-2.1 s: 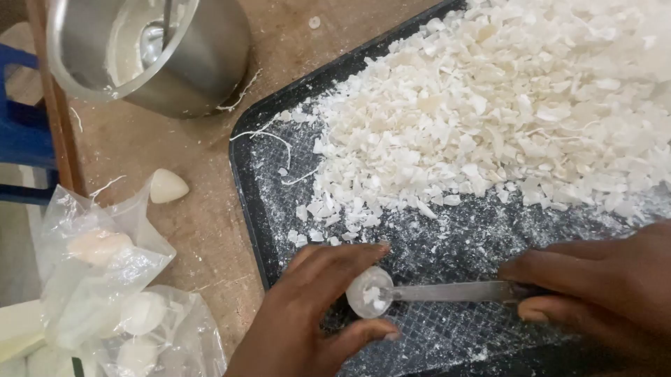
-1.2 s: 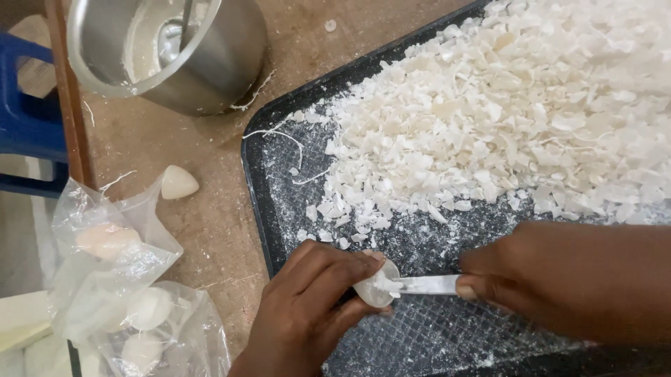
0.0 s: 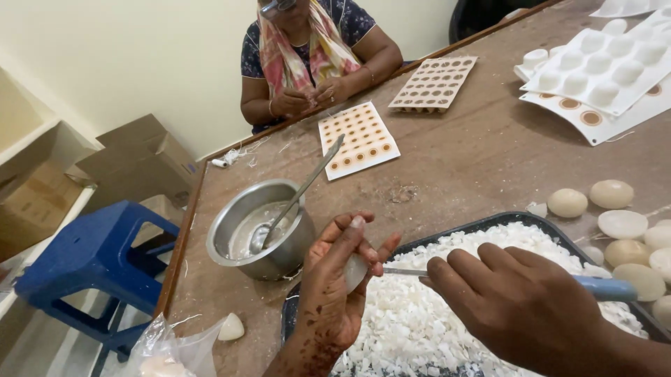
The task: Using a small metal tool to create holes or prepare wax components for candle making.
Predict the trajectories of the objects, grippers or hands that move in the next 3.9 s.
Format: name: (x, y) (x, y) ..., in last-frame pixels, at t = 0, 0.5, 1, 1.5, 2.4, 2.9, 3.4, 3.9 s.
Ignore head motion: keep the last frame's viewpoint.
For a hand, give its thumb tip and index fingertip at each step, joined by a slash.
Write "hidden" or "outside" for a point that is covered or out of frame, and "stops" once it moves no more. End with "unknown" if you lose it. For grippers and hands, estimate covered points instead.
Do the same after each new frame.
translucent white half-egg wax piece: (354, 272) (344, 279) (367, 270) (391, 291) (379, 320) (383, 319) stops
metal knife with blue handle: (414, 272) (391, 301) (421, 279) (432, 292) (417, 312) (424, 334) (443, 307) (427, 312)
left hand: (359, 222)/(369, 218) (339, 233)/(361, 211) (361, 231)/(373, 223) (389, 258)/(395, 242) (379, 291)/(383, 278) (379, 293)/(388, 280) (375, 289)/(388, 277) (375, 289)/(394, 276)
right hand: (445, 296)/(449, 273) (409, 311)/(439, 343) (445, 306)/(467, 307) (454, 309)/(482, 310) (441, 321)/(438, 300) (441, 345)/(457, 371) (466, 325)/(474, 308) (506, 338)/(443, 310)

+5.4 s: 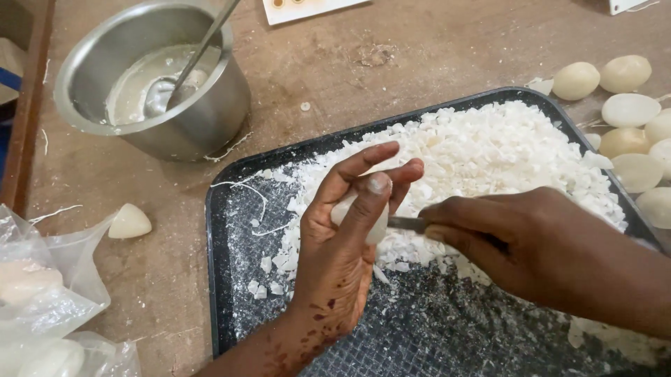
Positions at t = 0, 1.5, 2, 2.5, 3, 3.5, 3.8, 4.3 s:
translucent white half-egg wax piece: (362, 216) (381, 200) (391, 198) (391, 199) (368, 209) (373, 208) (384, 218) (377, 211)
metal knife with blue handle: (411, 224) (424, 205) (421, 220) (438, 202) (478, 173) (429, 212) (428, 224) (431, 244)
left hand: (380, 182)/(394, 154) (378, 184)/(401, 183) (376, 182)/(410, 167) (382, 181)/(407, 162) (339, 173)/(386, 166) (343, 175)/(389, 167) (353, 177)/(405, 174) (346, 171)/(397, 171)
right hand: (440, 250)/(425, 231) (482, 234)/(447, 202) (439, 230)/(445, 255) (457, 231)/(462, 206) (502, 194)/(508, 182) (481, 242)/(449, 205) (472, 250)/(449, 226) (490, 269)/(455, 234)

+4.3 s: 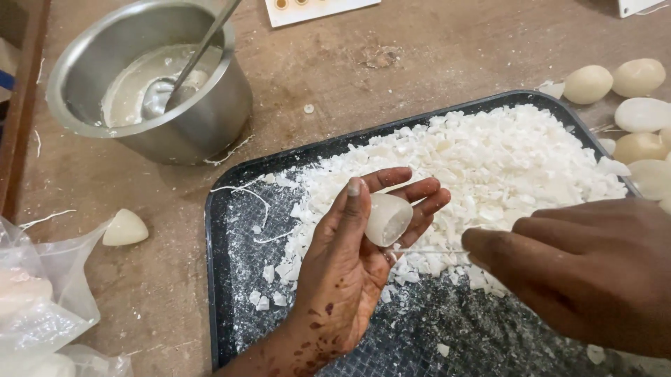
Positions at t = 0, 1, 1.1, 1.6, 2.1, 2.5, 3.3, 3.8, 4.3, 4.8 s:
translucent white half-egg wax piece: (387, 219) (386, 215) (388, 215) (380, 212) (422, 248) (380, 258) (356, 316) (358, 313) (358, 316) (361, 318)
metal knife with blue handle: (440, 251) (454, 229) (444, 257) (463, 225) (460, 231) (452, 228) (402, 302) (396, 315) (398, 319) (396, 326)
left hand: (355, 178)/(406, 177) (347, 175)/(400, 173) (349, 174)/(403, 173) (339, 169)/(388, 166) (459, 252)/(446, 209) (422, 281)/(412, 229) (368, 347)/(362, 295) (362, 342)/(360, 284) stops
right hand: (503, 278)/(465, 242) (495, 260)/(479, 230) (494, 284)/(471, 254) (500, 248)/(488, 227) (494, 257)/(484, 231) (499, 250)/(485, 245) (481, 301)/(425, 293) (479, 362)/(418, 318) (460, 370)/(417, 327) outside/(423, 340)

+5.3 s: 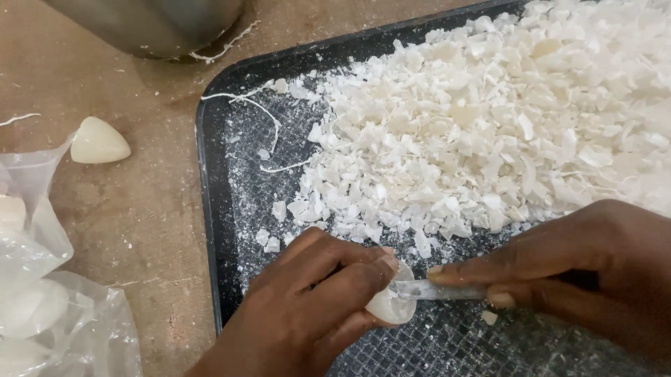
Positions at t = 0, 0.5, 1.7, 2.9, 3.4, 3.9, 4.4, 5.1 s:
translucent white half-egg wax piece: (393, 296) (395, 300) (370, 273) (387, 274) (391, 279) (387, 271) (380, 286) (391, 308)
metal knife with blue handle: (440, 290) (452, 288) (481, 227) (444, 277) (437, 271) (453, 265) (464, 269) (448, 286)
left hand: (389, 331)/(392, 276) (395, 331)/(399, 268) (388, 308)/(372, 242) (388, 305)/(391, 249) (394, 314)/(398, 259) (402, 312)/(377, 255) (379, 310)/(386, 242) (408, 342)/(405, 281)
right hand: (503, 303)/(445, 277) (545, 349)/(483, 280) (539, 233)/(520, 202) (515, 360)/(480, 298) (539, 365)/(476, 275) (503, 279)/(462, 260) (554, 316)/(492, 242) (517, 325)/(478, 270)

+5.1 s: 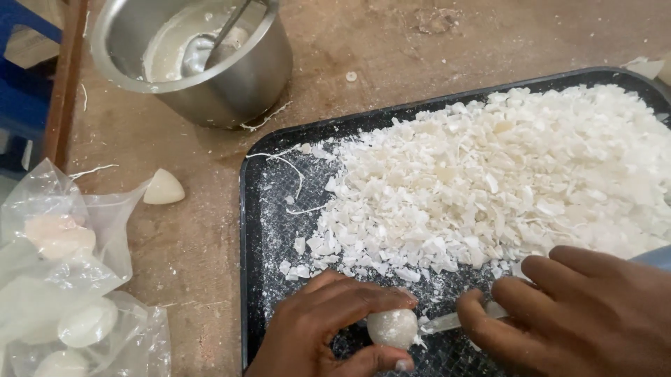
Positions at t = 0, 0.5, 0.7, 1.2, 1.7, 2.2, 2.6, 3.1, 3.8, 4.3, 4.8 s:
translucent white half-egg wax piece: (393, 327) (392, 323) (393, 324) (392, 323) (400, 317) (408, 314) (407, 314) (409, 320) (400, 302) (396, 314) (390, 304)
metal knife with blue handle: (447, 322) (448, 328) (451, 327) (447, 315) (462, 308) (457, 309) (451, 312) (452, 318) (438, 299) (434, 307) (439, 309)
left hand: (406, 355)/(405, 306) (415, 359)/(400, 310) (418, 361)/(404, 305) (406, 359)/(396, 314) (406, 355)/(403, 298) (406, 342)/(415, 290) (407, 339)/(422, 289) (410, 351)/(421, 299) (406, 324)/(388, 265) (410, 333)/(406, 283) (412, 325)/(405, 271)
right hand: (509, 359)/(474, 307) (471, 341)/(477, 337) (482, 336)/(497, 339) (482, 327)/(489, 334) (511, 335)/(503, 312) outside/(489, 304) outside/(480, 306) (472, 328)/(505, 345) (510, 360)/(466, 289) (503, 361)/(463, 297) (464, 307)/(495, 339)

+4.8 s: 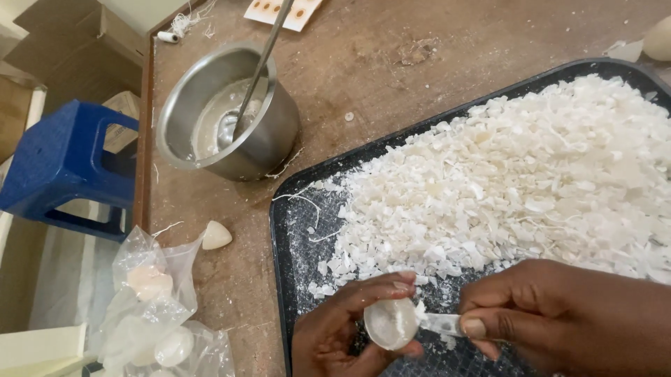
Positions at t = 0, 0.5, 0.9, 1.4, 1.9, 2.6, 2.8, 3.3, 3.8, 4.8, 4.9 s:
translucent white half-egg wax piece: (390, 322) (402, 322) (389, 305) (397, 323) (403, 304) (415, 310) (418, 315) (417, 314) (409, 302) (378, 305) (380, 302)
metal knife with blue handle: (445, 324) (450, 317) (464, 321) (458, 298) (458, 298) (456, 312) (454, 317) (447, 309) (443, 304) (426, 316) (429, 312)
left hand: (413, 340)/(400, 292) (393, 330)/(394, 282) (376, 298)/(389, 276) (412, 340)/(397, 301) (403, 310)/(398, 278) (429, 336)/(420, 293) (421, 341)/(415, 300) (424, 341)/(414, 299) (433, 357)/(404, 278) (402, 326)/(376, 273) (406, 326)/(375, 270)
right hand: (467, 321)/(503, 351) (519, 372)/(480, 309) (538, 347)/(490, 304) (513, 363)/(487, 301) (503, 342)/(502, 308) outside/(491, 303) outside/(505, 314) (474, 328)/(514, 337) (483, 336)/(505, 325) (454, 320)/(489, 352) (458, 317)/(491, 347)

